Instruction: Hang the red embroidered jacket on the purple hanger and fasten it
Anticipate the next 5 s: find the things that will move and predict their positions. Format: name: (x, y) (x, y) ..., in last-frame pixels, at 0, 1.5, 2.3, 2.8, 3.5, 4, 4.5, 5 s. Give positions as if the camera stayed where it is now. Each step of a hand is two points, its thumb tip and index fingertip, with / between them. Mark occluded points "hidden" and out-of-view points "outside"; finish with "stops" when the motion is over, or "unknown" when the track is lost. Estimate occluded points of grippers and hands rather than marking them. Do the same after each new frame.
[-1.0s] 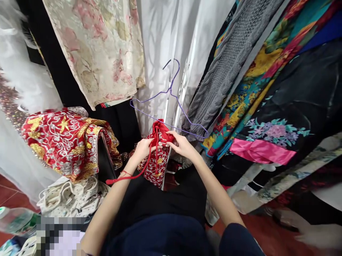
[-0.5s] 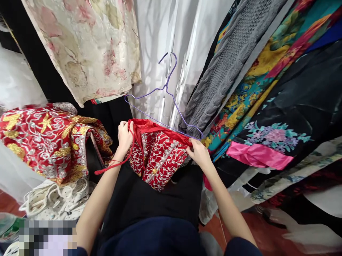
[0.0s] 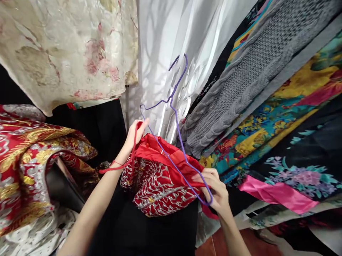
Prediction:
red embroidered drawstring skirt: (163, 178) (167, 173) (171, 164) (165, 169) (152, 162) (152, 157) (158, 155) (158, 164)
purple wire hanger: (172, 121) (171, 114) (170, 112) (171, 111) (173, 110) (174, 109) (179, 111) (177, 108)
left hand: (148, 120)/(146, 128) (142, 140)/(136, 146) (141, 145)/(136, 152) (138, 138)/(132, 136) (107, 119)/(106, 126) (108, 113)/(105, 120) (133, 127)/(127, 133) (130, 125)/(129, 139)
right hand: (200, 182)/(193, 181) (223, 158)/(220, 157) (214, 122)/(208, 123) (187, 134)/(186, 132) (190, 134)/(190, 133) (191, 137)/(192, 135) (196, 148)/(193, 134) (152, 149)/(151, 149)

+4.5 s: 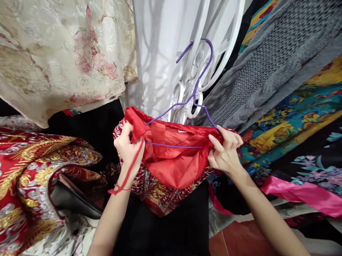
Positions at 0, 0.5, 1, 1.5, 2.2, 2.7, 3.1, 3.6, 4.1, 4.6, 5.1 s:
red embroidered drawstring skirt: (170, 162) (171, 173) (167, 171) (169, 169) (173, 164) (173, 166) stops
left hand: (139, 133)/(133, 141) (135, 132)/(135, 147) (143, 135)/(146, 136) (140, 136)/(142, 134) (148, 157)/(143, 156) (146, 157)/(145, 159) (146, 159)/(145, 162) (140, 160)/(139, 158) (142, 159)/(142, 161) stops
right hand: (209, 150)/(207, 136) (162, 155)/(161, 155) (135, 125)/(144, 121) (143, 123)/(141, 123) (143, 120)/(141, 123) (142, 122)/(143, 126) (141, 120)/(145, 124) (141, 121)/(145, 124) stops

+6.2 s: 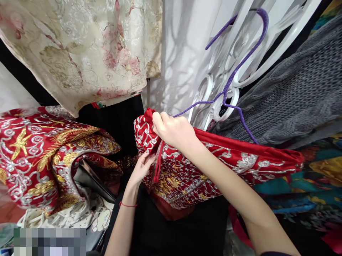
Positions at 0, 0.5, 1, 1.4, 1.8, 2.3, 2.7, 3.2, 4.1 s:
left hand: (157, 157)/(156, 152) (154, 157)/(155, 159) (157, 157)/(156, 162) (157, 156)/(156, 159) (154, 155)/(154, 156) (156, 152)/(155, 155) (155, 150)/(154, 151) (156, 148)/(157, 149) (158, 144)/(159, 147)
right hand: (155, 120)/(158, 123) (152, 131)/(155, 122) (168, 124)/(167, 127) (158, 122)/(153, 121) (159, 117)/(153, 115) (161, 121)/(154, 120) (160, 123)/(154, 121) (158, 125)/(154, 122) (156, 127)/(156, 128)

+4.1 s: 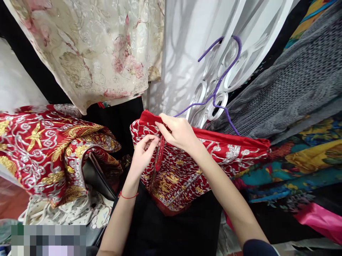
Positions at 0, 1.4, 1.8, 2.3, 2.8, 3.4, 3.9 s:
red embroidered drawstring skirt: (184, 171) (181, 172) (179, 177) (176, 181) (191, 164) (187, 167) (186, 165)
left hand: (159, 140)/(160, 143) (153, 137)/(153, 148) (154, 142)/(154, 144) (150, 147)/(147, 156) (158, 141)/(157, 145) (151, 164)/(154, 167) (153, 168)/(156, 165)
right hand: (158, 124)/(157, 126) (159, 135)/(157, 135) (157, 139)/(157, 144) (156, 148)/(151, 154) (164, 133)/(160, 129) (153, 147)/(156, 138) (147, 155)/(140, 153)

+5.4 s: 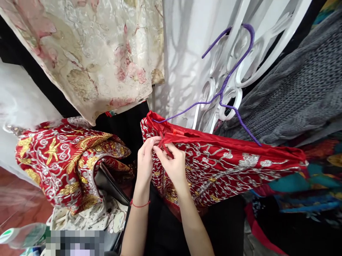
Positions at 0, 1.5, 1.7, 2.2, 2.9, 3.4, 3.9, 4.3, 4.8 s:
red embroidered drawstring skirt: (200, 169) (202, 168) (203, 168) (201, 168) (193, 174) (194, 180) (200, 177) (200, 173) (199, 171)
left hand: (151, 139)/(158, 139) (130, 154)/(139, 154) (120, 158)/(135, 158) (132, 141)/(134, 140) (175, 178)/(172, 184) (167, 138)/(167, 139) (166, 132)/(165, 137) (161, 133)/(158, 133) (152, 140)/(159, 142)
right hand: (154, 148)/(158, 154) (167, 155)/(160, 162) (170, 154)/(164, 162) (164, 153)/(159, 156) (181, 129)/(172, 128) (163, 127)/(169, 133) (173, 127)/(173, 137) (180, 120)/(181, 133) (181, 137)/(180, 138)

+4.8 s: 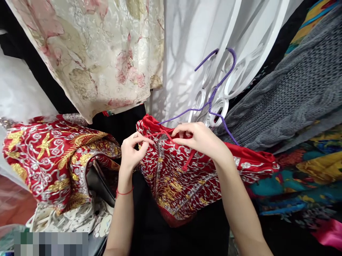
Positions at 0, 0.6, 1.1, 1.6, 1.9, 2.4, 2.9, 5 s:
red embroidered drawstring skirt: (190, 172) (186, 171) (183, 172) (180, 176) (181, 178) (187, 172) (196, 171) outside
purple wire hanger: (208, 110) (208, 110) (208, 110) (208, 110) (208, 110) (208, 110) (208, 110) (203, 120)
red and gold embroidered jacket: (61, 158) (61, 158) (61, 158) (61, 158) (61, 158) (61, 158) (61, 158) (38, 171)
left hand: (147, 141)/(154, 143) (170, 147)/(166, 148) (166, 147)/(163, 147) (163, 139)/(162, 139) (157, 132)/(160, 134) (142, 126)/(140, 126) (152, 121)/(152, 123) unknown
right hand: (174, 140)/(174, 141) (163, 136)/(159, 133) (166, 143)/(160, 144) (162, 136)/(156, 135) (165, 134)/(162, 134) (185, 138)/(179, 137) (252, 149)/(250, 152) (55, 178)/(53, 176)

